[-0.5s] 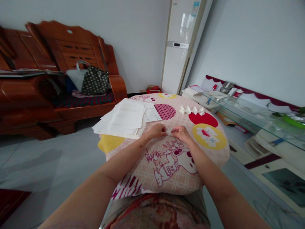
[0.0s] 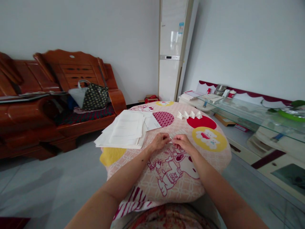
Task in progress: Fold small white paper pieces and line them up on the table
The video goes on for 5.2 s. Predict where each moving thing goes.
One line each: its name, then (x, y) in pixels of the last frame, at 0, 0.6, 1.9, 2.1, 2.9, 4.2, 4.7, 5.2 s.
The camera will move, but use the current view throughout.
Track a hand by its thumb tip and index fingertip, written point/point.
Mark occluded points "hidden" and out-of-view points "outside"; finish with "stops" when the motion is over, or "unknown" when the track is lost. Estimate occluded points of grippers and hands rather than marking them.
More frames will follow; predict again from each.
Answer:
left hand: (170, 139)/(166, 143) (170, 139)/(166, 142) (167, 143)/(168, 140) (168, 146)/(169, 141) (169, 141)/(169, 140) (167, 140)/(168, 140) (165, 139)/(166, 139) (163, 139)/(164, 140)

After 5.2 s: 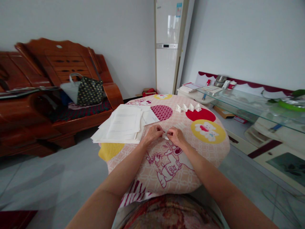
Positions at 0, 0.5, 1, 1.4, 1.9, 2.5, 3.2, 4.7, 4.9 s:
right hand: (168, 135)/(167, 136) (165, 136)/(164, 136) (166, 136)/(165, 136) (169, 135)/(167, 135) (170, 134)/(169, 137) (173, 133)/(170, 135) (172, 136)/(170, 135) (172, 130)/(173, 136) (172, 131)/(172, 136)

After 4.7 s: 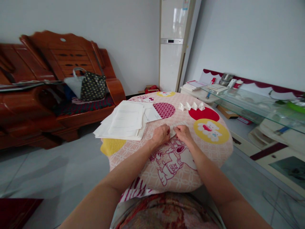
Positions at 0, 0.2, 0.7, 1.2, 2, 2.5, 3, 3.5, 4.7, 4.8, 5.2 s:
small folded white paper piece: (172, 133) (172, 133) (172, 133) (170, 132) (185, 116) (187, 112) stops
small white paper sheet: (152, 114) (152, 114) (152, 114) (152, 114) (152, 114) (152, 114) (152, 114) (153, 114) (161, 116) (165, 118) (169, 122)
left hand: (167, 133)/(169, 133) (168, 132)/(169, 133) (168, 132)/(169, 133) (163, 122)/(164, 123) (163, 127)/(165, 125) (164, 128)/(165, 127) (163, 128)/(165, 128) (157, 125)/(160, 126) (161, 128)/(164, 126) stops
right hand: (174, 128)/(175, 135) (175, 129)/(174, 134) (176, 132)/(172, 132) (178, 129)/(173, 126) (190, 119)/(186, 120) (192, 114)/(189, 115) (191, 114)/(189, 113) (175, 128)/(173, 129) (176, 128)/(173, 120) (176, 128)/(173, 120) (179, 127)/(179, 128)

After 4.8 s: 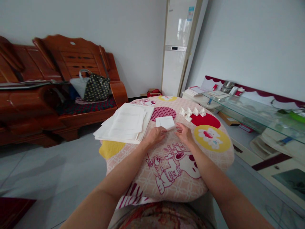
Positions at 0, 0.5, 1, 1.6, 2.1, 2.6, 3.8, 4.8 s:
small white paper sheet: (165, 123) (169, 127) (170, 132) (169, 131) (169, 131) (169, 131) (171, 131) (171, 130)
left hand: (163, 134)/(165, 132) (163, 134)/(164, 133) (162, 132)/(160, 136) (161, 132)/(157, 124) (161, 132)/(157, 125) (161, 132)/(157, 125) (164, 133)/(169, 132) (167, 135)/(171, 131)
right hand: (176, 133)/(174, 125) (179, 132)/(179, 133) (179, 132)/(178, 127) (177, 131)/(176, 127) (177, 130)/(176, 129) (177, 130)/(175, 129) (177, 130)/(177, 129) (173, 136)/(173, 135)

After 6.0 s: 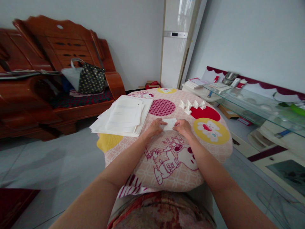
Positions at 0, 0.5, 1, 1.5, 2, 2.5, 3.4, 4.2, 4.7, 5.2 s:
small white paper sheet: (169, 124) (167, 123) (169, 122) (169, 124) (169, 128) (169, 129) (169, 130) (169, 130) (172, 130) (173, 129)
left hand: (159, 129)/(165, 124) (156, 128)/(164, 125) (160, 129)/(165, 124) (163, 128)/(165, 128) (164, 128)/(164, 127) (162, 129)/(160, 122) (161, 129)/(160, 121) (161, 129)/(161, 122) (164, 133)/(174, 133) (164, 134)/(174, 133)
right hand: (174, 128)/(174, 127) (167, 129)/(166, 127) (167, 129)/(164, 129) (176, 128)/(175, 130) (175, 128)/(176, 130) (176, 130)/(174, 127) (176, 131)/(173, 128) (176, 130)/(174, 128) (176, 130)/(174, 127) (176, 129)/(175, 123)

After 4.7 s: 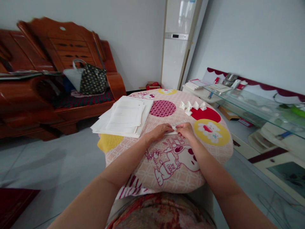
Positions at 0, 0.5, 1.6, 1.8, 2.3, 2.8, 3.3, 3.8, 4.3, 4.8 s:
left hand: (165, 134)/(174, 134) (164, 135)/(174, 134) (169, 134)/(174, 131) (170, 134)/(174, 131) (166, 134)/(172, 129) (163, 130)/(169, 126) (166, 132)/(170, 124) (163, 131)/(166, 135) (159, 131)/(164, 133) (160, 137)/(165, 137)
right hand: (176, 131)/(175, 128) (177, 130)/(176, 124) (180, 135)/(178, 135) (176, 133)/(178, 134) (176, 135)/(177, 135) (177, 132)/(177, 133) (175, 130)/(176, 131) (178, 125)/(178, 126) (177, 132)/(173, 131) (175, 135)/(171, 133)

